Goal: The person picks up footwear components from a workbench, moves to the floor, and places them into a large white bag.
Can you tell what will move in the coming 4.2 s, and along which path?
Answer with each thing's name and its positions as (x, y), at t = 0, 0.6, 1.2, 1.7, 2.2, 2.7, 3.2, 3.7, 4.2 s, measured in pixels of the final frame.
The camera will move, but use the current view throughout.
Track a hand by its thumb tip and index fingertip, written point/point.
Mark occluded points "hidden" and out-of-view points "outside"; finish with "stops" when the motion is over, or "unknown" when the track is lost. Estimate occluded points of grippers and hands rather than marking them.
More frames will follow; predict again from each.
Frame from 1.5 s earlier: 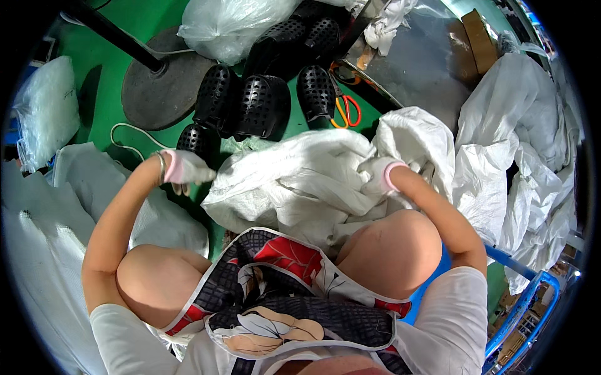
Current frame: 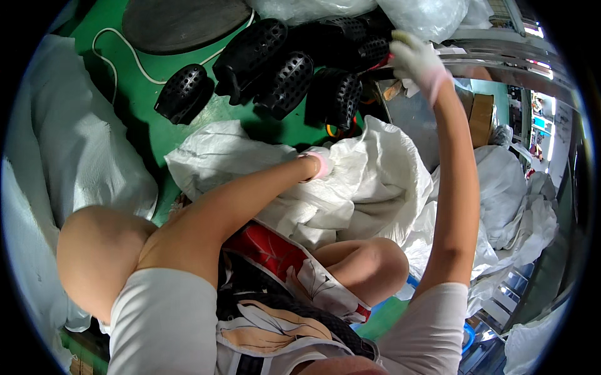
large white woven bag: (315, 187) (299, 182) (296, 184) (298, 184) (306, 180) (306, 180) (306, 180) (317, 199) (347, 198)
stack of black perforated shoe uppers: (335, 98) (335, 98) (335, 98) (335, 98) (335, 94) (339, 81) (340, 69) hidden hidden
left hand: (331, 169)/(320, 164) (289, 158)/(284, 154) (286, 163)/(282, 156) (287, 158)/(281, 155) (326, 135)/(320, 129) (331, 109)/(331, 104) (327, 97)/(325, 84) (316, 170)/(310, 148) (375, 71)/(384, 67)
right hand: (391, 46)/(391, 38) outside outside (352, 21)/(366, 15) (333, 86)/(344, 93) (343, 66)/(341, 75) (349, 54)/(338, 65) (347, 209)/(339, 211) (388, 191)/(390, 189)

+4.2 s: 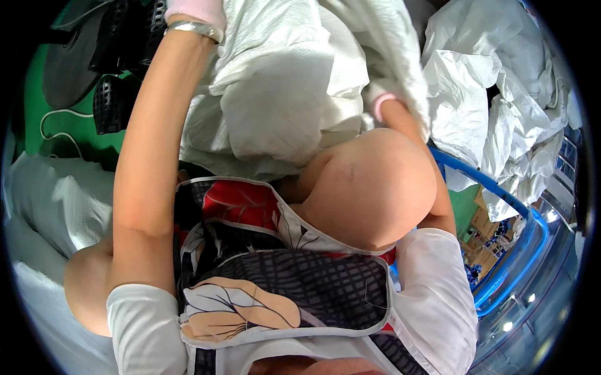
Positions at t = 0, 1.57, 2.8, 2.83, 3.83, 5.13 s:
large white woven bag: (291, 84) (280, 108) (228, 56) (228, 56) (228, 56) (303, 95)
black perforated shoe upper: hidden (307, 74) (320, 71) (312, 76) (122, 138) (159, 117)
left hand: outside (287, 64)/(282, 60) (325, 62)/(315, 55) (318, 70)/(309, 62) (125, 132)/(128, 113) (144, 109)/(147, 91)
right hand: (380, 64)/(382, 62) (309, 85)/(318, 62) (347, 71)/(334, 58) (348, 64)/(335, 51) (257, 79)/(224, 72) (394, 75)/(412, 52)

